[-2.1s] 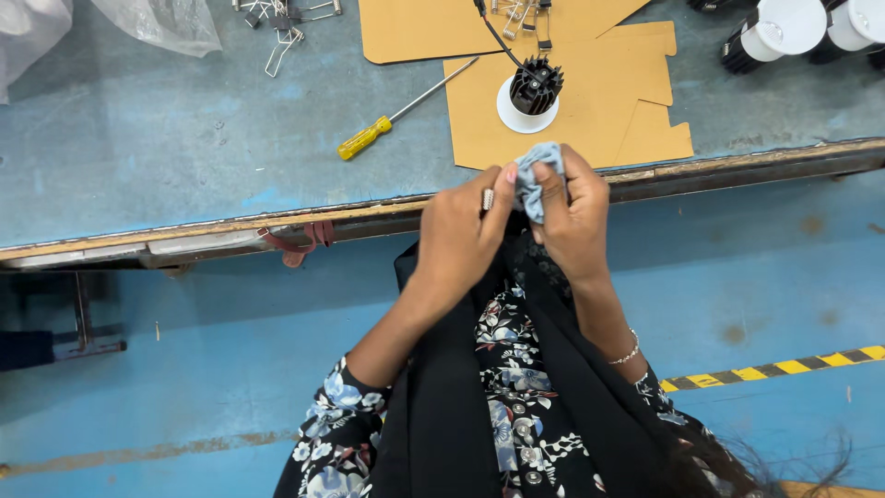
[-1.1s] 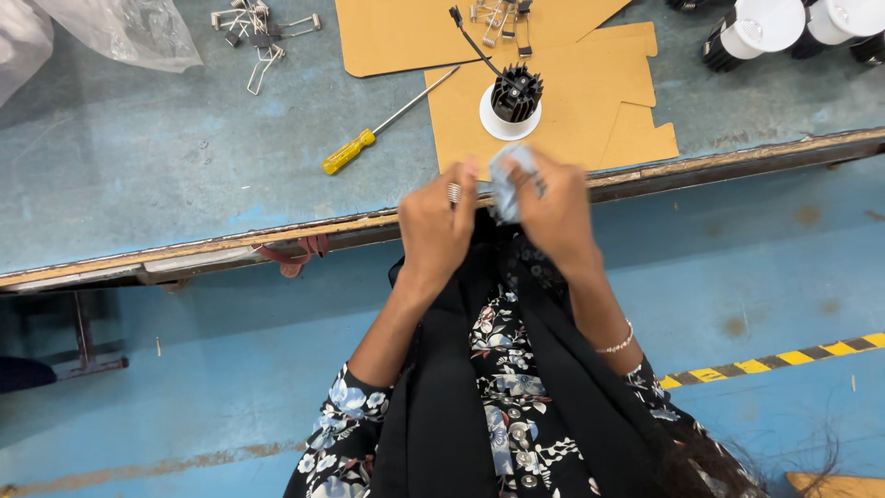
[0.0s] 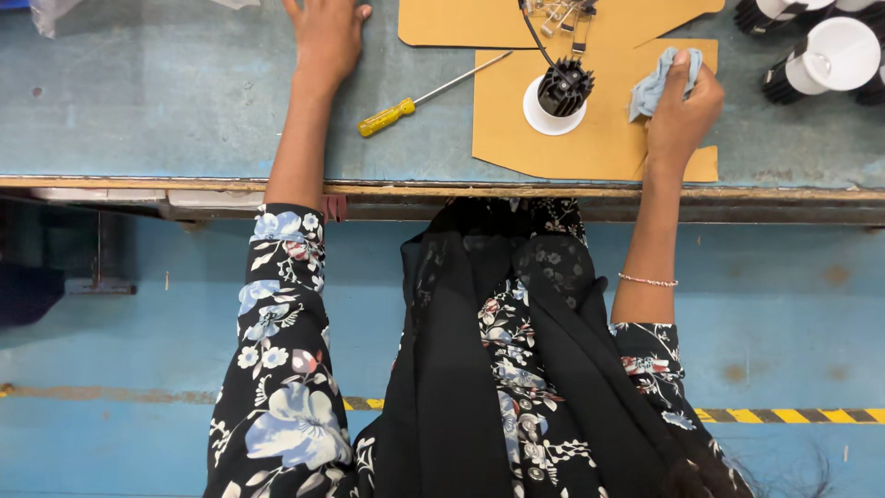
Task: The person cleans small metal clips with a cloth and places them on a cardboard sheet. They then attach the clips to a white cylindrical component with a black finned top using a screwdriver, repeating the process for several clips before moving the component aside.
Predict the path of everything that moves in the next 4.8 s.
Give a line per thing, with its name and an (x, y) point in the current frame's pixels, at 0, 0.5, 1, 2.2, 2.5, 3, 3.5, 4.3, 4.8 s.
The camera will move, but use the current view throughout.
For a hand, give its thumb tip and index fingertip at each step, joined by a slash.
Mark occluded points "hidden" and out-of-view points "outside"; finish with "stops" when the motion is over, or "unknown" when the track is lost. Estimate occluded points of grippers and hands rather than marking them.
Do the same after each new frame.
light blue cloth: (661, 83) (664, 84) (565, 157) (496, 225) (483, 274) (630, 260) (487, 313) (719, 128) (650, 103)
metal spring clip: hidden outside (519, 136) hidden hidden (345, 205) (350, 157) (356, 92) hidden
right hand: (683, 51)/(666, 81) (691, 57)/(665, 76) (580, 163)/(572, 140) (498, 215)/(495, 203) (472, 258)/(456, 255) (613, 246)/(600, 243) (488, 304)/(489, 300) (741, 117)/(711, 131) (666, 88)/(646, 106)

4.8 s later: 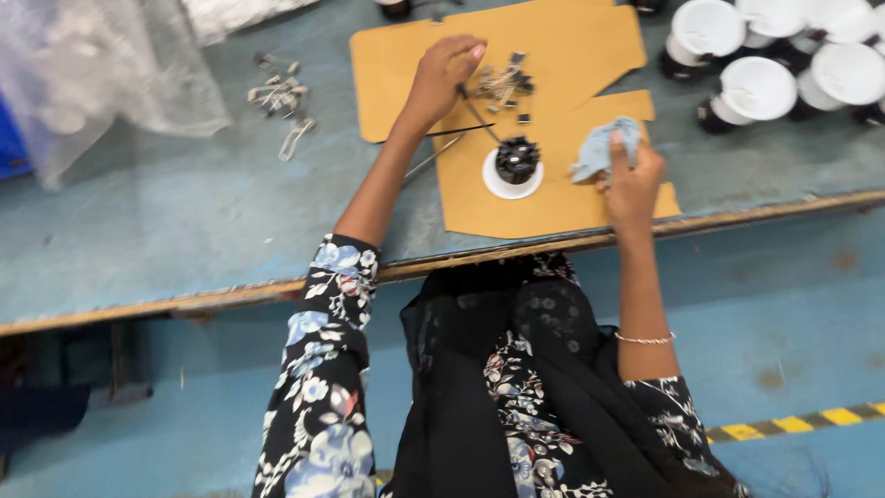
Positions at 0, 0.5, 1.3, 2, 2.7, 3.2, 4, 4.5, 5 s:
light blue cloth: (604, 148) (608, 144) (470, 222) (487, 255) (560, 389) (527, 349) (645, 154) stops
metal spring clip: hidden (290, 112) (438, 255) (465, 287) (511, 391) (486, 362) (486, 158) (486, 55) (486, 55)
left hand: (479, 52)/(477, 43) (312, 108)/(293, 99) (452, 243)/(427, 192) (459, 282)/(459, 271) (505, 392)/(493, 400) (490, 358)/(479, 369) (490, 39)/(500, 23) (313, 63)/(293, 49) (387, 110)/(387, 98)
right hand: (615, 134)/(602, 151) (616, 128)/(606, 149) (490, 247)/(480, 229) (476, 277)/(475, 256) (533, 392)/(554, 401) (514, 332)/(513, 339) (649, 122)/(638, 150) stops

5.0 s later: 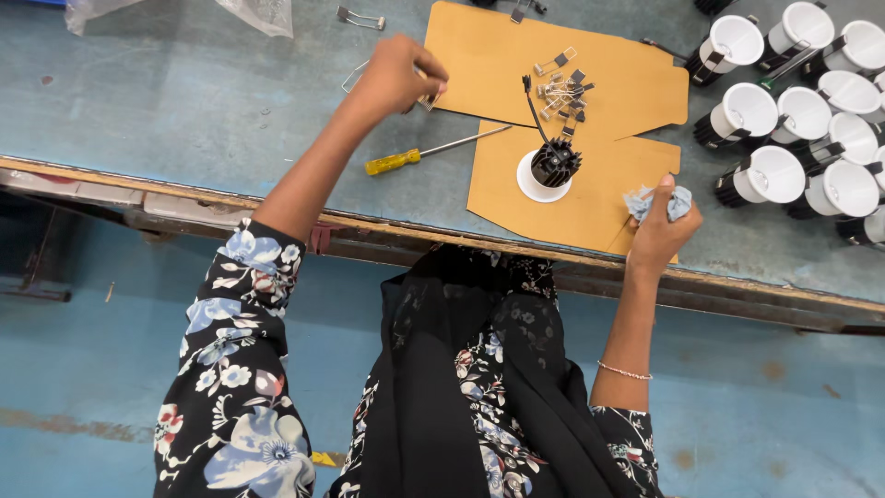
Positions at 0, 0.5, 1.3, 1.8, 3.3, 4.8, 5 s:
light blue cloth: (657, 203) (655, 204) (525, 248) (587, 259) (644, 171) (637, 174) (637, 176)
metal spring clip: (429, 94) (425, 73) (487, 241) (504, 253) hidden hidden hidden
left hand: (436, 85)/(439, 75) (420, 75)/(417, 51) (496, 249)/(492, 241) (481, 230)/(469, 269) (492, 69)/(478, 40) (365, 77)/(364, 71) (361, 76)/(358, 70)
right hand: (669, 176)/(649, 201) (665, 178)/(647, 203) (515, 262)/(521, 253) (596, 235)/(562, 259) (638, 172)/(623, 181) (630, 173)/(621, 177) (630, 175)/(621, 178)

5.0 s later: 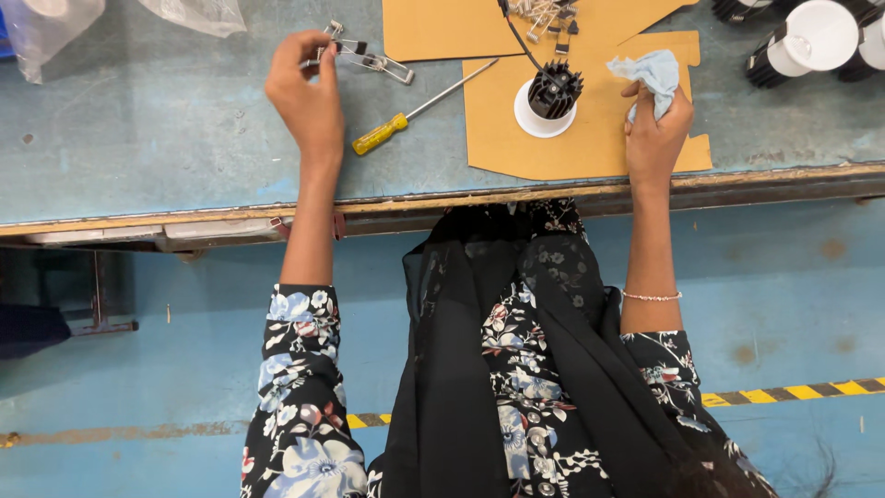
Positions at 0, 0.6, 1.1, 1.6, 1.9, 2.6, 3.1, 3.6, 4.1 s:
light blue cloth: (651, 77) (651, 79) (646, 79) (638, 81) (636, 79) (660, 77) (663, 68) (526, 135) (547, 195)
tangled bunch of metal spring clips: (366, 58) (380, 68) (376, 76) (379, 67) (385, 63) (362, 38) (365, 51) (465, 91) (526, 165)
left hand: (326, 46)/(320, 40) (363, 42)/(363, 33) (375, 67)/(369, 57) (367, 62)/(362, 59) (361, 54)/(360, 60) (334, 32)/(341, 35) (327, 30)/(340, 32) (431, 92)/(447, 93) (498, 145)/(522, 136)
right hand: (642, 78)/(633, 85) (643, 83)/(633, 86) (641, 82)/(629, 89) (634, 87)/(620, 95) (632, 86)/(617, 95) (653, 79)/(640, 93) (661, 74)/(641, 93) (529, 156)/(531, 147) (525, 207)/(521, 203)

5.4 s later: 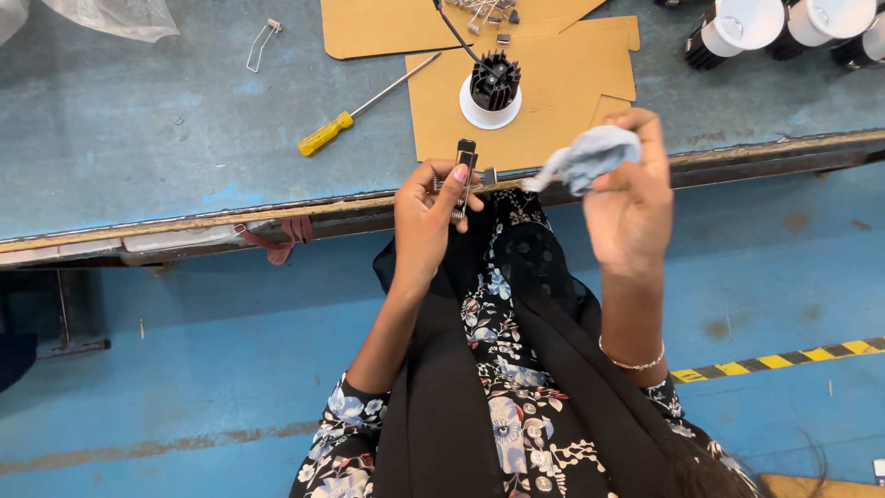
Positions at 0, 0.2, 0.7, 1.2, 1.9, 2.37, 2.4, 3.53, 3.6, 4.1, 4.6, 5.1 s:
light blue cloth: (592, 156) (525, 165) (510, 188) (542, 209) (529, 230) (558, 198) (557, 193) (593, 93) (592, 94) (593, 92) (598, 92) (557, 250)
tangled bunch of metal spring clips: (469, 174) (478, 180) (487, 215) (515, 217) (492, 216) (499, 191) (496, 192) outside hidden hidden hidden hidden
metal spring clip: outside outside outside outside outside outside outside outside outside outside (429, 103) (537, 232)
left hand: (461, 169)/(470, 173) (477, 175)/(481, 178) (503, 204)/(491, 202) (503, 206)/(494, 200) (508, 208)/(497, 194) (497, 196)/(499, 191) (498, 195)/(501, 192) outside outside outside (409, 98)/(401, 79) (529, 215)/(518, 230)
right hand: (604, 181)/(622, 129) (533, 186)/(532, 131) (505, 179)/(508, 176) (545, 163)/(526, 167) (530, 195)/(515, 206) (587, 165)/(553, 162) (581, 170)/(547, 162) (602, 37)/(594, 65) (602, 43)/(591, 72) (604, 42)/(592, 72) (627, 43)/(594, 64) (548, 226)/(540, 234)

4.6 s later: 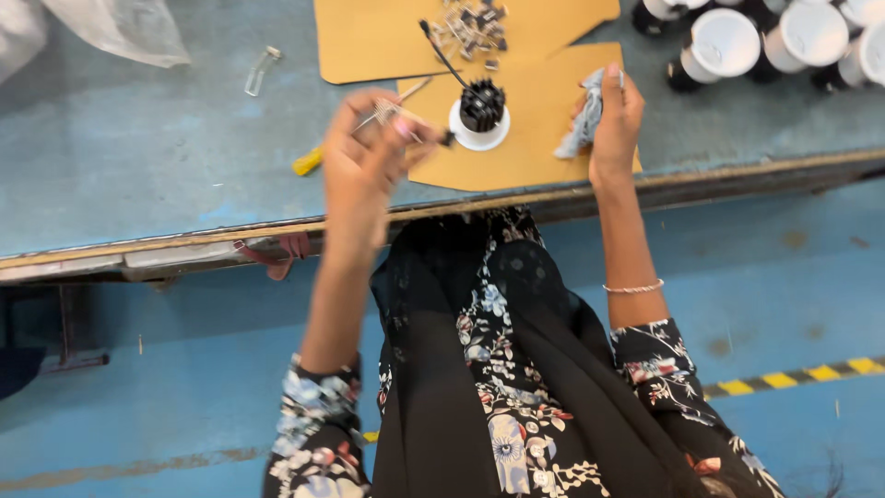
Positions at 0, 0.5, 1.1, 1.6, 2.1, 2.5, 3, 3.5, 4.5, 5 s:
light blue cloth: (585, 113) (546, 268) (577, 235) (589, 210) (548, 225) (321, 64) (254, 60) stops
metal spring clip: (412, 127) (520, 249) (556, 251) (531, 242) (356, 196) (258, 142) (285, 163) (274, 162) (253, 144) (249, 145)
left hand: (398, 120)/(392, 103) (518, 233)/(508, 247) (543, 245)/(536, 279) (506, 245)/(505, 277) (338, 214)/(363, 229) (261, 154)/(286, 173) (285, 175)/(304, 198) (263, 180)/(285, 201) (236, 146)/(256, 172) (234, 151)/(253, 175)
right hand: (612, 67)/(582, 87) (537, 244)/(529, 251) (594, 211)/(570, 232) (622, 222)/(610, 192) (560, 179)/(555, 181) (343, 64)/(345, 28) (642, 131)/(633, 130) (612, 145)/(606, 142) (571, 131)/(572, 125) (566, 133)/(568, 128)

